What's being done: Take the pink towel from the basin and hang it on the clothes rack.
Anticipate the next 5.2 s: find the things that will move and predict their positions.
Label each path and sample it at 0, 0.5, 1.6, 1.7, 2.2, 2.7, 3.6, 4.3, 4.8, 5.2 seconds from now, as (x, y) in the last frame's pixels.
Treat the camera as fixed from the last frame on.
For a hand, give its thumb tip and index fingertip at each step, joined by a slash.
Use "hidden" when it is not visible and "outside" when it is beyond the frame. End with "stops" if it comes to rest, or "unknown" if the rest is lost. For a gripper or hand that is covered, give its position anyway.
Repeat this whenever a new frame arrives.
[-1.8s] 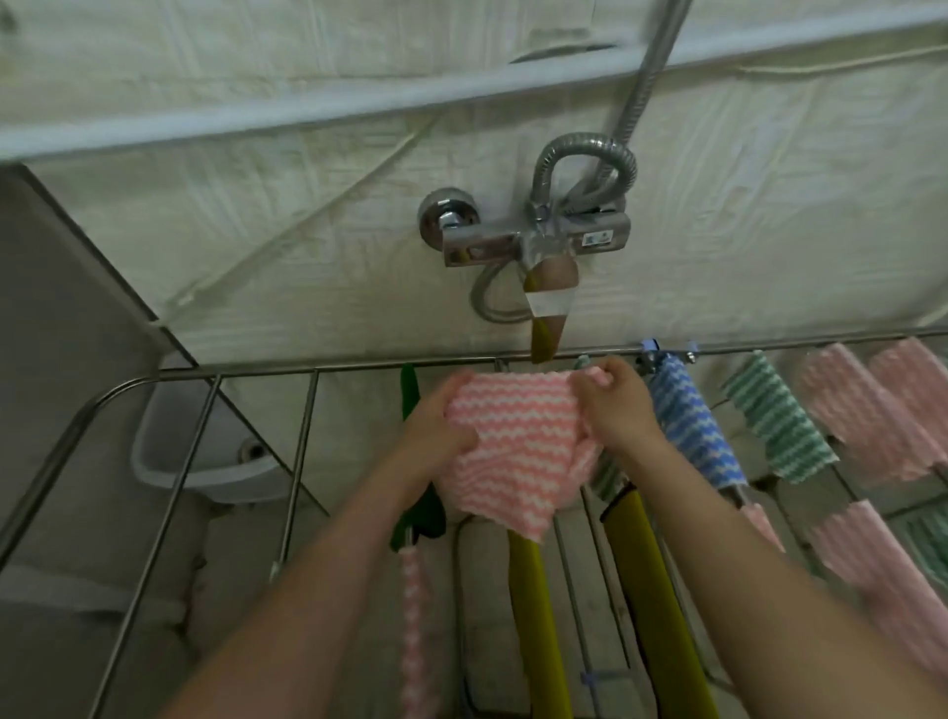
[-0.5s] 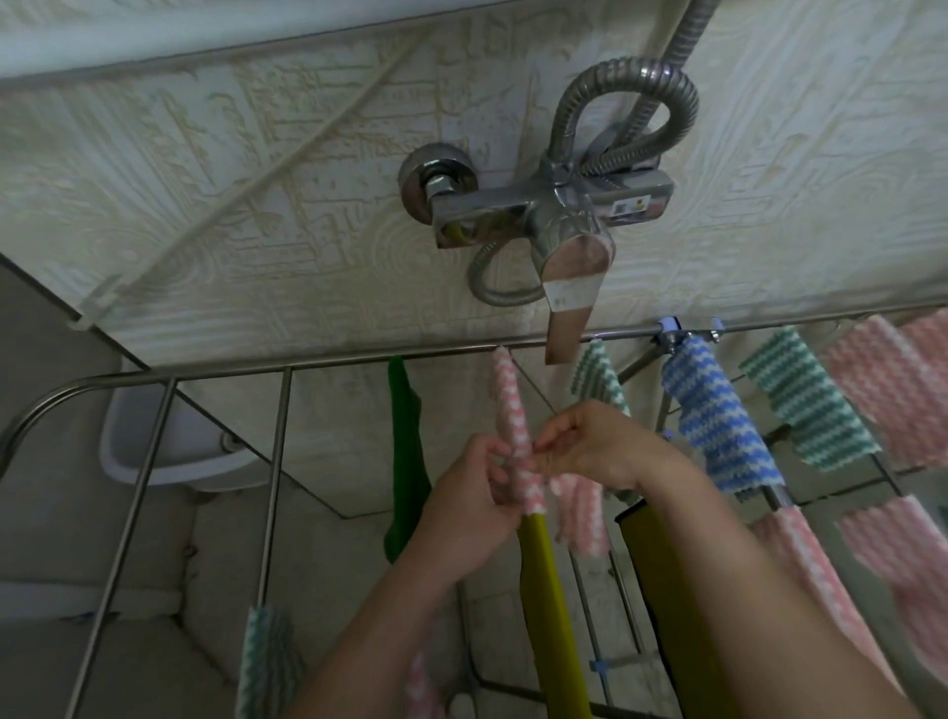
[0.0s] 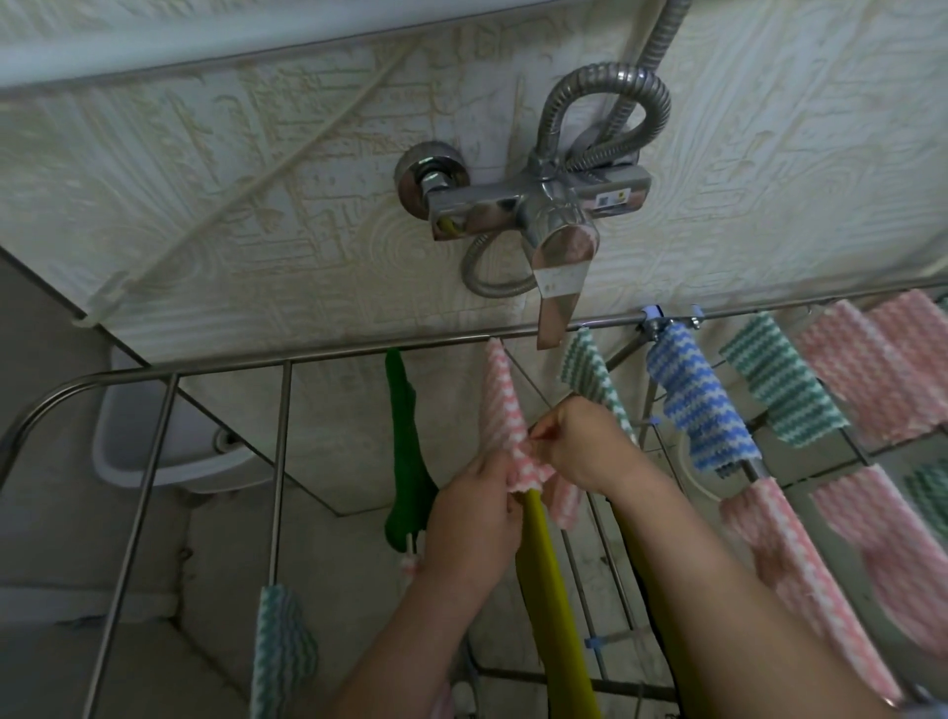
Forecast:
pink and white zigzag towel: (563, 501) (578, 479) outside outside (251, 660) (278, 507) (281, 455) (284, 440) (283, 439) (280, 468)
left hand: (514, 484)/(517, 475) (514, 508)/(528, 490) outside outside (66, 587)/(20, 588) (204, 529)/(202, 436) (261, 445)/(235, 381) (296, 490)/(277, 410) (289, 490)/(279, 429) (409, 523)/(424, 505)
right hand: (525, 442)/(522, 456) (583, 429)/(560, 391) outside outside (317, 505)/(295, 535) (334, 436)/(329, 434) (311, 390)/(322, 364) (330, 400)/(335, 373) (382, 438)/(386, 398) (502, 494)/(487, 491)

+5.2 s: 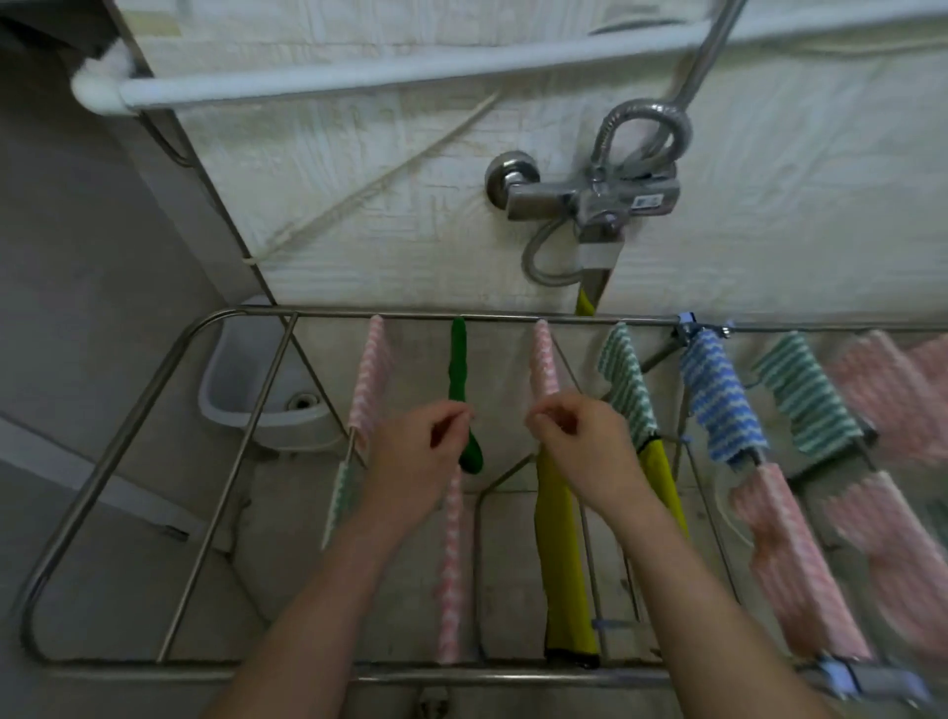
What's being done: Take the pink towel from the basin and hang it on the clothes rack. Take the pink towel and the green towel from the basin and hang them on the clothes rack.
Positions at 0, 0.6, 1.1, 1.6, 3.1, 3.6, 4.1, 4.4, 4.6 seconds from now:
left hand: (467, 414)/(479, 408) (873, 668)/(903, 663) outside unknown
right hand: (538, 417)/(527, 415) (920, 646)/(911, 618) outside unknown

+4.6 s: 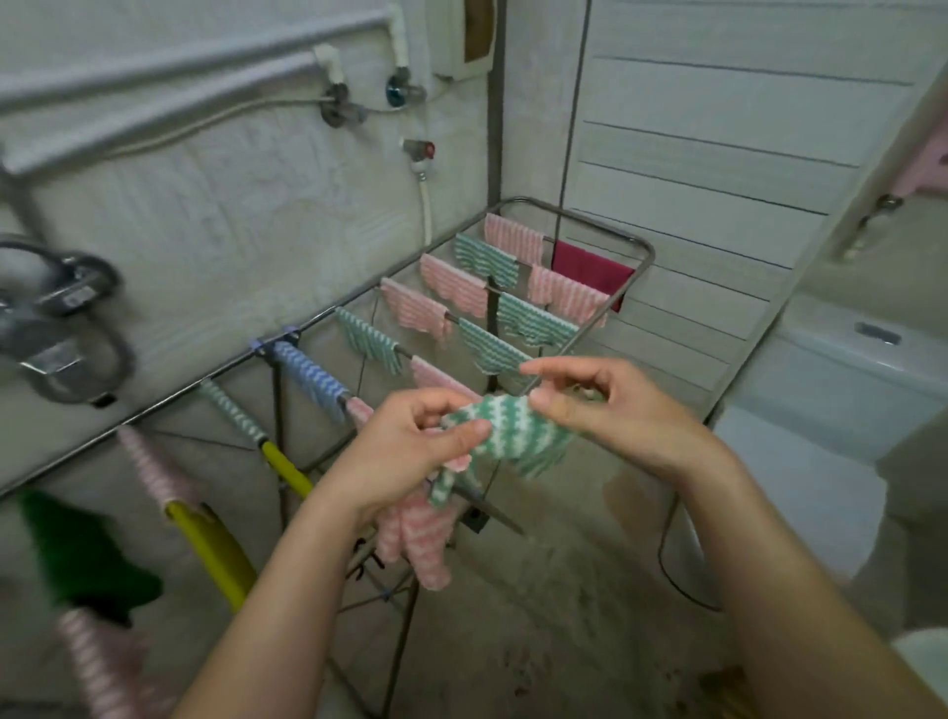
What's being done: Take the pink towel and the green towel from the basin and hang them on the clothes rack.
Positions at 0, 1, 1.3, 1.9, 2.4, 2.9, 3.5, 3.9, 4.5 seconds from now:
pink and white zigzag towel: (418, 531) (244, 597) (91, 566) outside outside outside outside outside outside
green and white zigzag towel: (508, 433) (370, 492) (189, 559) outside outside outside outside outside outside
left hand: (488, 427)/(491, 425) (261, 505)/(242, 475) (76, 557)/(65, 512) outside outside outside outside outside outside
right hand: (527, 398)/(513, 378) (249, 418)/(244, 430) (40, 474)/(45, 493) outside outside outside outside outside outside

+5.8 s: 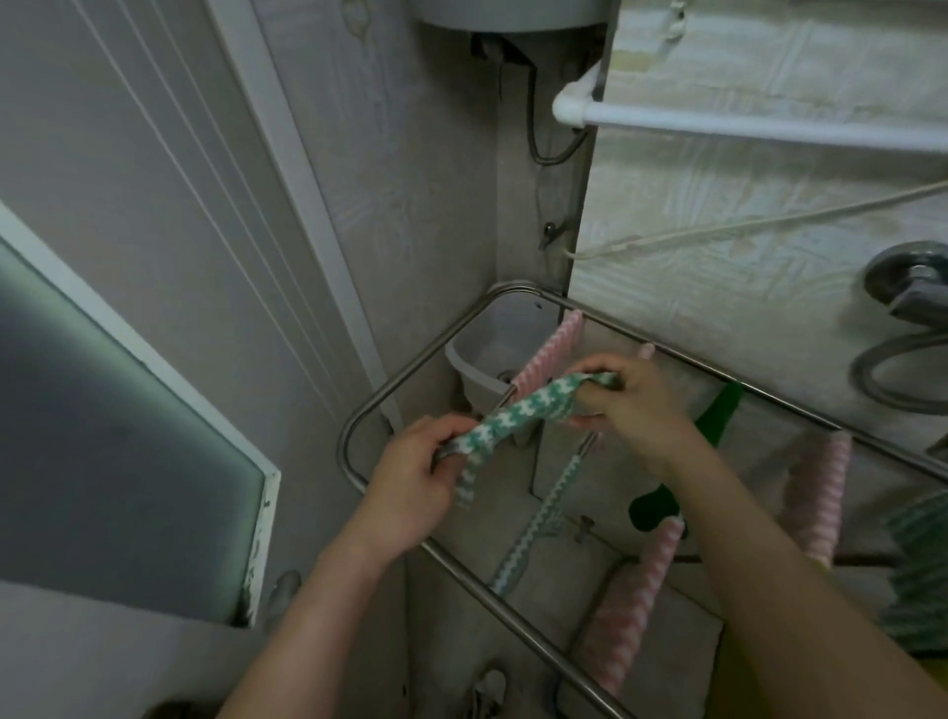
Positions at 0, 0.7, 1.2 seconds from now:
green and white zigzag towel: (518, 417) (435, 448) (456, 451)
left hand: (462, 452)/(489, 431) (387, 460)/(390, 431) (422, 492)/(431, 477)
right hand: (572, 386)/(563, 380) (457, 393)/(465, 367) (485, 414)/(511, 428)

